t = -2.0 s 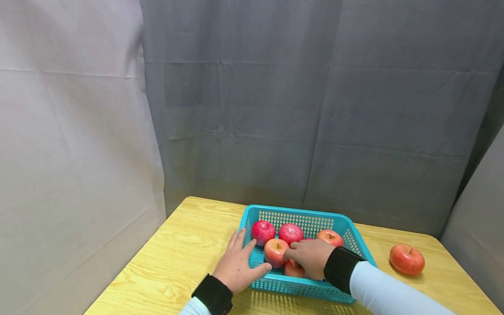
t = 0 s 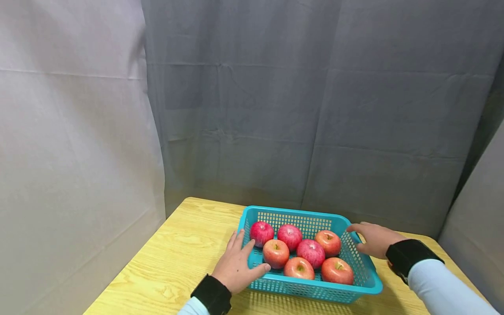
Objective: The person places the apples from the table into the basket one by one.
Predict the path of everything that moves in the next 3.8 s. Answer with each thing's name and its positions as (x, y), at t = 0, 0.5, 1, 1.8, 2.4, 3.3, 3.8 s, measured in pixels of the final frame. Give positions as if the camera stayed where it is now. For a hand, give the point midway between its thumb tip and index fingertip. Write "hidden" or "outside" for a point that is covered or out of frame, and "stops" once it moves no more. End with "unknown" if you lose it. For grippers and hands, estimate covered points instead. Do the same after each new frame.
red-orange apple: (403, 260) (403, 260) (403, 260) (403, 259) (400, 257) (380, 227) (332, 230)
right hand: (356, 239) (374, 239) (383, 242) (399, 250) (396, 250) (376, 223) (329, 227)

